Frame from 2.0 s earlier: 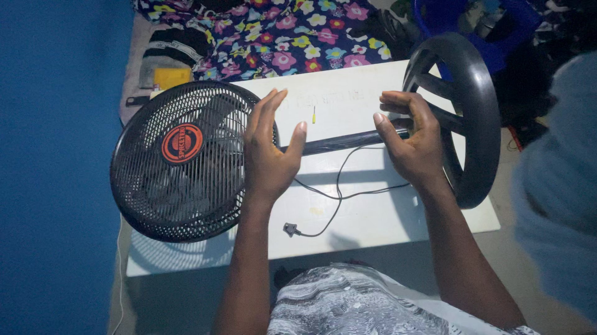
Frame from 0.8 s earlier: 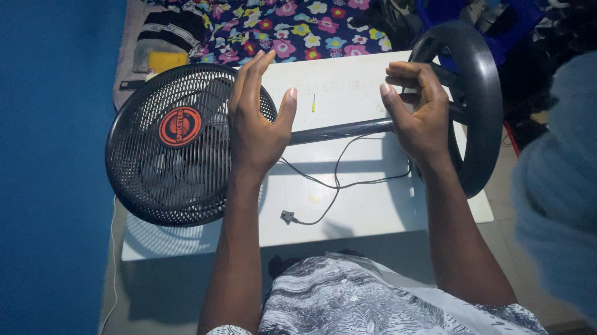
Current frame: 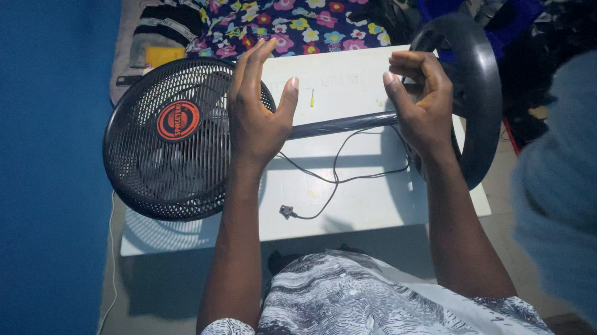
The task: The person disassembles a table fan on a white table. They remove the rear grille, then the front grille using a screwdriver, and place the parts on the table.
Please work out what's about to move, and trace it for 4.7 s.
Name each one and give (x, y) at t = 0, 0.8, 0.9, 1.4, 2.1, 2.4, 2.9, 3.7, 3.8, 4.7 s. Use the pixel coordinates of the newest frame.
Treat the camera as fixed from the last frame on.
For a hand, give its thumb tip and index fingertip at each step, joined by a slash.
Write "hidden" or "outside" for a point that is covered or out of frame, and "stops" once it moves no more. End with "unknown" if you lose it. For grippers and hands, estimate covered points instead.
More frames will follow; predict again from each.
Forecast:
small yellow screwdriver: (312, 100) (312, 100) (312, 100) (312, 100) (312, 100) (312, 100) (312, 100) (308, 101) (308, 97) (321, 64)
left hand: (292, 81)/(272, 39) (279, 88)/(260, 47) (278, 88)/(258, 47) (252, 84)/(235, 43) (246, 69)/(233, 34) (262, 47)/(245, 12) (282, 35)/(263, 6) (270, 43)/(255, 15) (269, 46)/(253, 17) (256, 92)/(246, 59)
right hand: (386, 79)/(392, 59) (380, 83)/(389, 64) (380, 84)/(388, 65) (361, 90)/(370, 75) (353, 77)/(362, 63) (351, 45)/(358, 32) (319, 48)/(323, 44) (311, 105)/(316, 101) (312, 100)/(317, 96) (324, 67)/(325, 59)

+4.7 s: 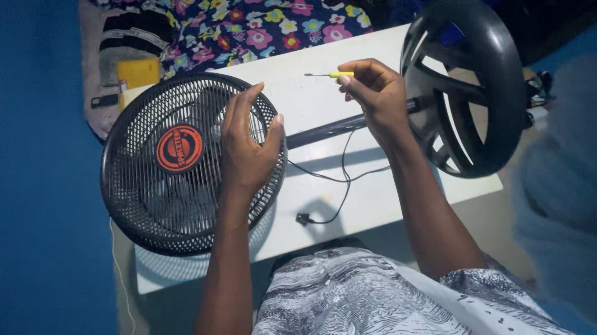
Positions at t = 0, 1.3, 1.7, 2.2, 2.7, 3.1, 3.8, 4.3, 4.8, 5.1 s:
small yellow screwdriver: (336, 74) (244, 148) stops
left hand: (277, 119)/(260, 85) (175, 169)/(158, 145) (179, 156)/(167, 127) (230, 154)/(215, 123) (383, 154)/(370, 120) (434, 100)/(428, 66) (489, 84)/(478, 56) (570, 106)/(558, 81) outside/(585, 81) outside/(565, 72)
right hand: (342, 79)/(341, 69) (251, 153)/(253, 141) (261, 144)/(265, 134) (330, 140)/(330, 134) (511, 114)/(511, 112) (572, 73)/(572, 71) (563, 26)/(562, 26) outside (578, 44)/(573, 39) (532, 53)/(528, 47)

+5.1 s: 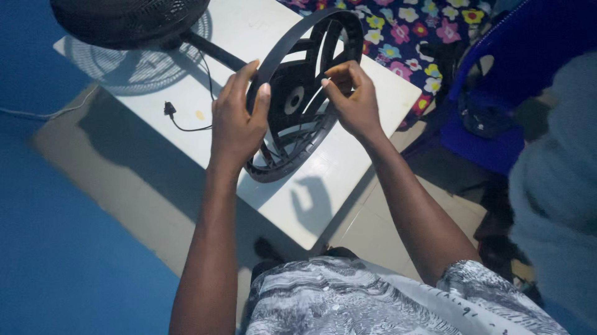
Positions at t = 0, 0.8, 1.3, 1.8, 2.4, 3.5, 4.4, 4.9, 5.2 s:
left hand: (264, 86)/(256, 62) (268, 76)/(262, 57) (272, 73)/(264, 52) (263, 78)/(258, 58) (266, 80)/(258, 59) (261, 73)/(256, 85) (270, 63)/(248, 67) (287, 62)/(312, 15) (286, 66)/(308, 22)
right hand: (324, 83)/(330, 79) (292, 101)/(301, 92) (291, 108)/(309, 83) (293, 103)/(306, 95) (289, 110)/(304, 80) (293, 108)/(307, 84) (293, 103)/(304, 99) (286, 100)/(303, 76) (288, 101)/(309, 80)

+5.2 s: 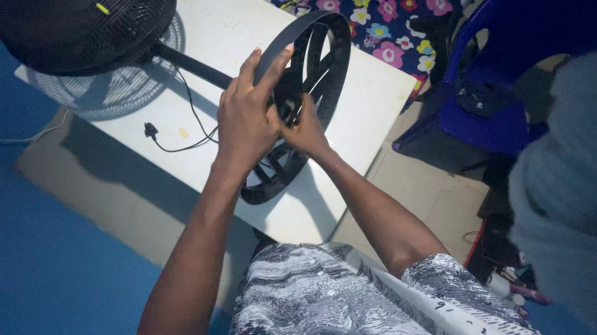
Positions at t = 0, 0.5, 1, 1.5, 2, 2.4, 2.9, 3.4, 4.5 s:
round black locking nut: (291, 112) (287, 111) (285, 116) (284, 119) (284, 119) (289, 113) (289, 118) (290, 122) (285, 122)
left hand: (269, 99)/(288, 50) (267, 100)/(287, 53) (258, 106)/(285, 55) (263, 104)/(285, 57) (260, 102)/(287, 54) (277, 104)/(286, 57) (254, 109)/(284, 56) (258, 105)/(286, 59) (253, 115)/(278, 68)
right hand: (276, 122)/(297, 94) (281, 123)/(295, 99) (281, 134)/(293, 105) (282, 135)/(289, 99) (284, 135)/(288, 102) (281, 121)/(295, 105) (282, 130)/(301, 97) (288, 105)/(288, 110) (283, 104)/(288, 112)

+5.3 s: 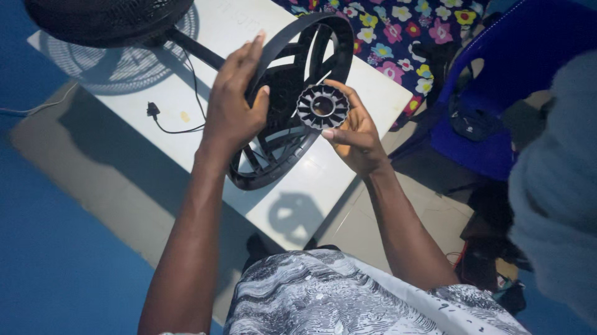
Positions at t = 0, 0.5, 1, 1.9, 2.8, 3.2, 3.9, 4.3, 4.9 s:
round black locking nut: (323, 107) (300, 103) (173, 115) (214, 156) stops
left hand: (262, 91)/(262, 30) (239, 97)/(235, 80) (146, 115)/(157, 119) (208, 164)/(211, 163) (191, 125)/(192, 119) (215, 84)/(220, 76) (235, 81)/(232, 81) (251, 73)/(254, 85) (258, 78)/(257, 89)
right hand: (326, 136)/(327, 84) (301, 141)/(306, 75) (186, 151)/(211, 86) (253, 162)/(268, 147) (292, 140)/(300, 128) (333, 111)/(337, 103) (326, 94)/(326, 93) (295, 86)/(296, 89) (290, 109)/(295, 99)

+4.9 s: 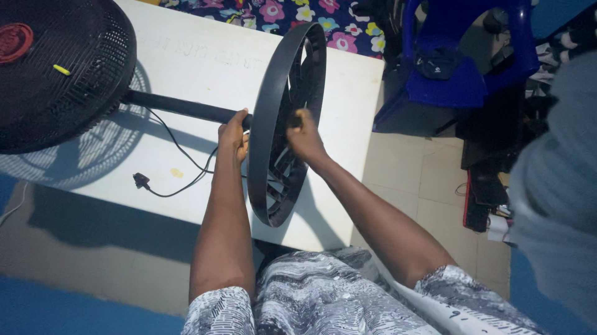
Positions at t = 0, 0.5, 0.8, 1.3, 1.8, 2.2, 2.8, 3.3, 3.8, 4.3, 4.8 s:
round black spoked fan base: (286, 124) (286, 124) (285, 123) (288, 123) (280, 118) (282, 123) (290, 127) (292, 129) (291, 139) (289, 137) (276, 132)
left hand: (244, 111)/(246, 122) (244, 110)/(244, 119) (244, 110)/(247, 121) (241, 107)/(247, 115) (233, 101)/(241, 115) (240, 112)/(245, 106) (246, 112)/(241, 127) (244, 110)/(249, 114) (242, 117)/(246, 124) (241, 113)/(247, 121) (239, 110)/(248, 120)
right hand: (292, 130)/(292, 118) (289, 109)/(286, 99) (284, 108)/(267, 92) (267, 114)/(254, 116) (254, 115)/(261, 123) (260, 128)/(260, 138) (296, 104)/(282, 103) (268, 140)/(254, 112) (266, 156)/(267, 130) (287, 131)/(280, 110) (244, 170)/(267, 146)

